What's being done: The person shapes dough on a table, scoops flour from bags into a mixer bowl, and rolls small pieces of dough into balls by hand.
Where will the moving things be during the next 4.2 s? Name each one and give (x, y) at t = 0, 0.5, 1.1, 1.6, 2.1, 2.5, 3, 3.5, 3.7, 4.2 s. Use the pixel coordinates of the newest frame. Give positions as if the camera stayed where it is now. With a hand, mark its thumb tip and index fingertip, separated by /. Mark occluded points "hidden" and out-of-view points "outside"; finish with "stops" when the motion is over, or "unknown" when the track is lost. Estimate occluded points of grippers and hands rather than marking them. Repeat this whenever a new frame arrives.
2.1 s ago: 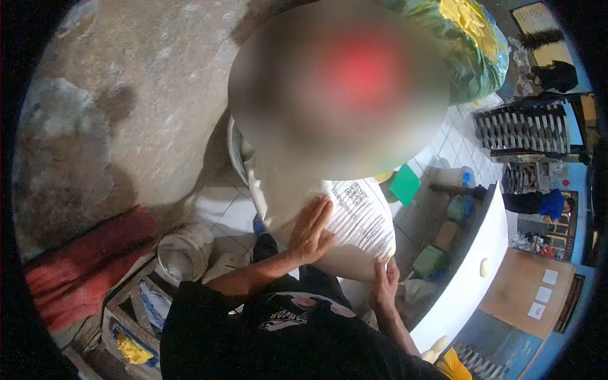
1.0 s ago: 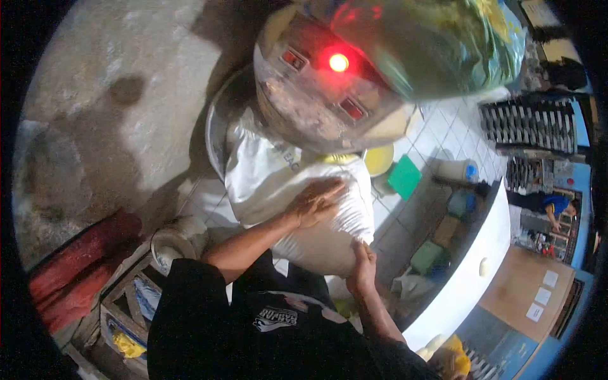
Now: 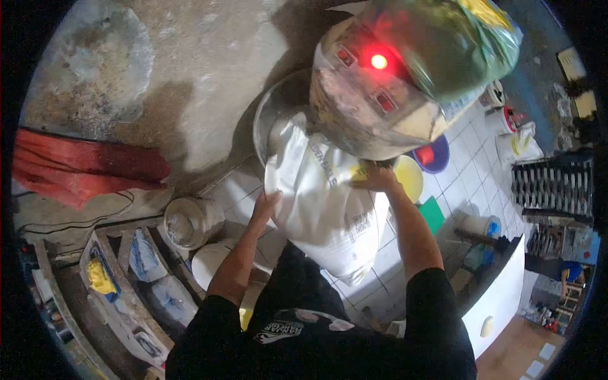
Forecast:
white Golden Eagle flour sack: (323, 201) (330, 203) (336, 216) (352, 208) (338, 207) (351, 233) (376, 237) (429, 237) (454, 245) (453, 242)
left hand: (281, 191)/(276, 185) (281, 194)/(289, 200) (305, 234)/(307, 233) (323, 225)/(328, 217) (302, 205)/(308, 192) (326, 217)/(334, 208) (403, 245)/(402, 243) (480, 248)/(479, 244) (496, 246)/(496, 245) (490, 236)/(491, 236)
right hand: (351, 188)/(361, 163) (357, 173)/(362, 176) (405, 225)/(399, 222) (429, 227)/(420, 227) (418, 225)/(409, 228) (419, 228)/(411, 227) (429, 244)/(420, 237) (469, 269)/(464, 260) (478, 265)/(474, 258) (468, 247)/(464, 242)

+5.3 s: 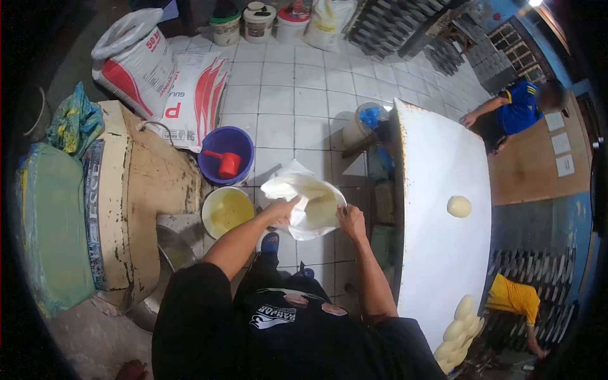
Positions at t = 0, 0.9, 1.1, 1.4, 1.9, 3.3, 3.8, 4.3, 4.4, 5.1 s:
small metal bowl: (186, 367) (186, 367) (186, 367) (186, 367) (186, 367) (186, 367) (189, 345) (272, 328) (288, 327) (325, 316)
left hand: (297, 213)/(291, 213) (307, 148)/(301, 143) (289, 169)/(276, 152) (236, 269)/(226, 263) (239, 352)/(235, 347) (191, 364)/(188, 364) (196, 357)/(198, 354) (245, 349)/(236, 340) (246, 348)/(239, 340) (236, 342)/(229, 334)
right hand: (339, 205)/(343, 212) (338, 268)/(335, 279) (343, 269)/(336, 282) (354, 297)/(354, 299) (355, 317)/(355, 320) (227, 346)/(229, 342) (216, 356)/(221, 347) (277, 344)/(278, 339) (292, 341)/(293, 337) (332, 332)/(334, 323)

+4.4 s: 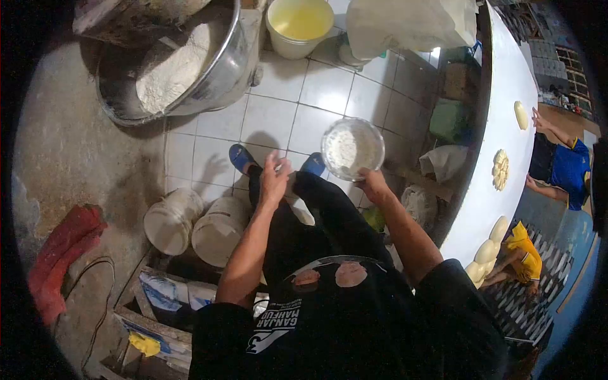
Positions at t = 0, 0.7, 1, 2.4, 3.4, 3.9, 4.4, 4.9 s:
small metal bowl: (352, 149) (427, 124) (519, 30) outside (281, 62) (124, 82) (109, 63) (360, 117)
left hand: (288, 162)/(276, 152) (292, 122)/(279, 112) (348, 23)/(331, 18) outside (228, 167)/(225, 165) (154, 225)/(165, 223) (165, 187)/(169, 184) (225, 152)/(225, 150)
right hand: (358, 169)/(356, 166) (435, 147)/(431, 141) (520, 60)/(525, 52) (459, 6)/(455, 7) (327, 86)/(342, 53) (128, 79)/(105, 69) (137, 88)/(145, 33) (367, 149)/(366, 137)

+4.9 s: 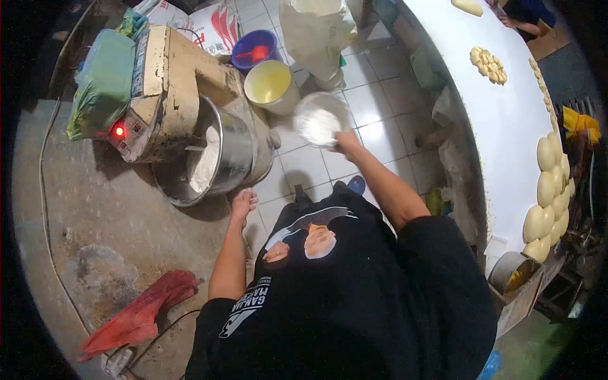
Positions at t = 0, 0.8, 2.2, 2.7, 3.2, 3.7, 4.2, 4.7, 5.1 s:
small metal bowl: (321, 120) (417, 158) (308, 24) outside (324, 38) (180, 143) (166, 158) (339, 133) (425, 182)
left hand: (250, 190)/(253, 190) (280, 138)/(282, 146) (287, 30)/(294, 37) (271, 34)/(273, 41) (270, 146)/(267, 152) (252, 188)/(254, 191) (234, 213)/(237, 214) (271, 171)/(272, 173) (346, 127)/(342, 130)
right hand: (333, 136)/(333, 129) (420, 171)/(420, 169) (307, 25)/(317, 22) outside (343, 42)/(341, 43) (205, 134)/(188, 121) (183, 153)/(169, 141) (349, 150)/(349, 144) (418, 203)/(419, 201)

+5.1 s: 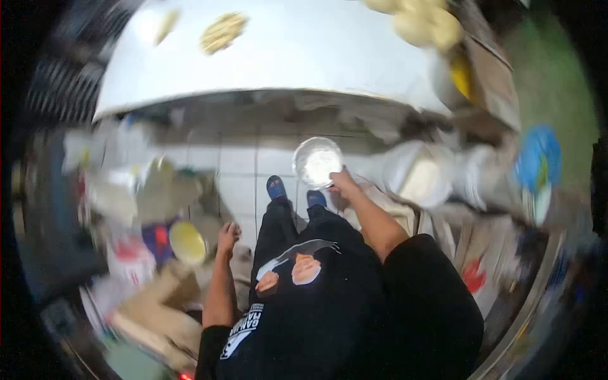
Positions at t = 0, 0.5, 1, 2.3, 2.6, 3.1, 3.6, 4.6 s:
small metal bowl: (318, 162) (423, 173) (425, 174) (413, 182) (422, 172) (276, 128) (107, 197) (93, 204)
left hand: (240, 228)/(243, 228) (347, 157)/(337, 154) (394, 192)/(389, 189) (340, 174)/(333, 176) (290, 180)/(285, 186) (176, 214)/(154, 202) (128, 240)/(128, 239) (126, 241)/(126, 237)
right hand: (335, 180)/(336, 173) (426, 195)/(445, 186) (427, 183)/(431, 172) (414, 194)/(413, 195) (427, 187)/(425, 186) (300, 141)/(298, 135) (111, 193)/(113, 186) (101, 195)/(92, 195)

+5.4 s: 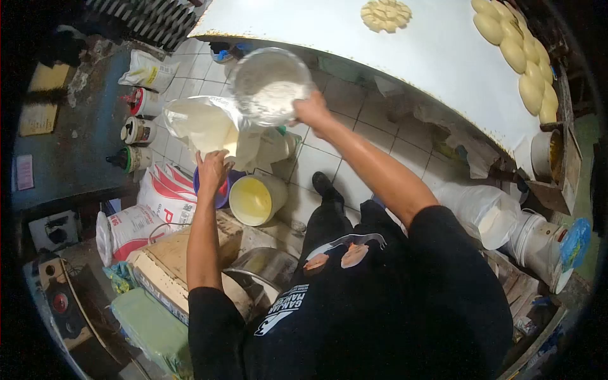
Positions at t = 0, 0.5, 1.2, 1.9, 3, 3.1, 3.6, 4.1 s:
small metal bowl: (271, 86) (437, 164) (433, 172) (432, 172) (431, 171) (432, 171) (442, 176) (502, 229)
left hand: (231, 164)/(227, 153) (248, 149)/(238, 139) (245, 141)/(230, 134) (242, 140)/(236, 142) (245, 141)/(234, 141) (243, 140)/(231, 137) (289, 123)/(278, 104) (389, 171)/(391, 155)
right hand: (295, 105)/(300, 88) (442, 184)/(439, 178) (434, 195)/(435, 187) (431, 194)/(433, 185) (432, 194)/(432, 185) (432, 193)/(432, 186) (442, 200)/(443, 192) (501, 241)/(509, 243)

